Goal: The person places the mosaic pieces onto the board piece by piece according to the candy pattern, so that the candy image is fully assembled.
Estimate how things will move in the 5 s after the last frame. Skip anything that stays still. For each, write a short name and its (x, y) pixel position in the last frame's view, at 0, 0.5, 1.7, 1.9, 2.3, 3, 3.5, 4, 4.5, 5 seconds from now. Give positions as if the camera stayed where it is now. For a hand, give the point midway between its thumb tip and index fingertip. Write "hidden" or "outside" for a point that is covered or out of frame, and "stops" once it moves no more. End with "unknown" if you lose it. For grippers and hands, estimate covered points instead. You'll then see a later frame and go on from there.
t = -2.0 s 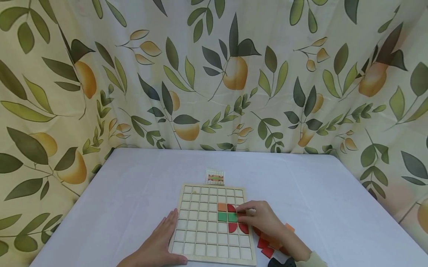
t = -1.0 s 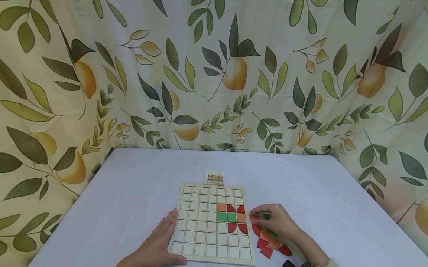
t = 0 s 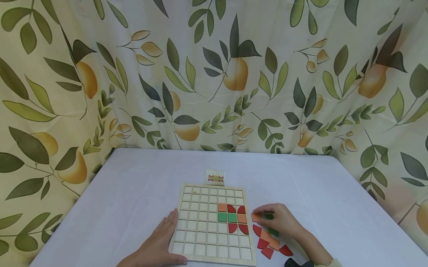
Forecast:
orange square tile: (255, 217) (256, 217) (242, 216) (238, 217) (234, 219) (227, 225) (226, 226) (224, 227) stops
right hand: (261, 217) (261, 216) (246, 215) (243, 216) (239, 218) (233, 225) (231, 226) (230, 227) stops

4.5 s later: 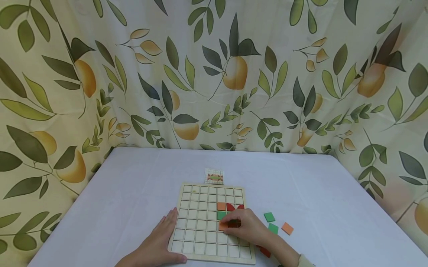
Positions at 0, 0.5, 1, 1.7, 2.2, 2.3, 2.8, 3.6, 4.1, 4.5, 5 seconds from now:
right hand: (228, 227) (228, 226) (228, 226) (231, 225) (246, 219) (250, 219) (265, 222) (286, 223) (292, 227) stops

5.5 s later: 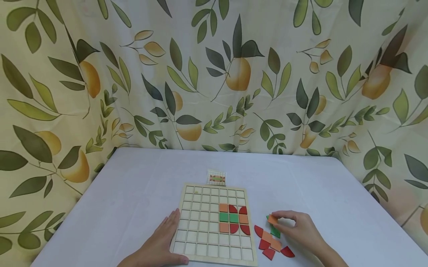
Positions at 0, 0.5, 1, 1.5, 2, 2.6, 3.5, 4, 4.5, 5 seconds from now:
orange square tile: (273, 220) (256, 210) (240, 206) (230, 204) (220, 205) (216, 205) stops
right hand: (278, 219) (262, 209) (246, 205) (236, 203) (227, 203) (223, 204) (221, 206) (221, 206) (224, 205) (235, 213)

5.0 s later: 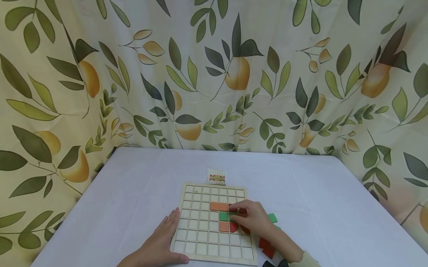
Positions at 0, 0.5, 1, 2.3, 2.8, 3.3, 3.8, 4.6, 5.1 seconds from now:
green square tile: (272, 218) (272, 218) (272, 218) (272, 218) (272, 218) (271, 218) (270, 215) (252, 211) (243, 212)
right hand: (235, 212) (245, 211) (254, 210) (276, 212) (277, 215) (276, 217) (275, 214) (258, 210) (248, 211)

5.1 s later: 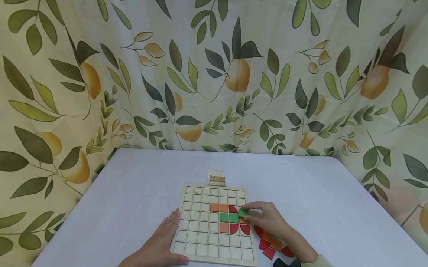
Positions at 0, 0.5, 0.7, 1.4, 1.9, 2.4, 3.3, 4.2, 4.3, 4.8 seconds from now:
green square tile: (243, 213) (234, 213) (231, 214) (223, 214) (218, 213) (214, 215) stops
right hand: (248, 212) (239, 212) (235, 213) (229, 213) (224, 213) (220, 214) (221, 216) (221, 216) (221, 215) (232, 220)

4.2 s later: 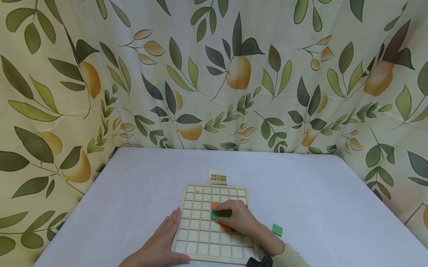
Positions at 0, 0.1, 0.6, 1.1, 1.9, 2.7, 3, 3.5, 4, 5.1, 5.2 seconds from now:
orange square tile: (268, 236) (268, 236) (268, 236) (268, 236) (268, 236) (268, 236) (268, 233) (269, 225) (268, 219) (263, 217) (260, 216)
right hand: (222, 214) (222, 214) (233, 219) (244, 220) (260, 224) (269, 231) (269, 232) (271, 225) (271, 218) (268, 216) (266, 216)

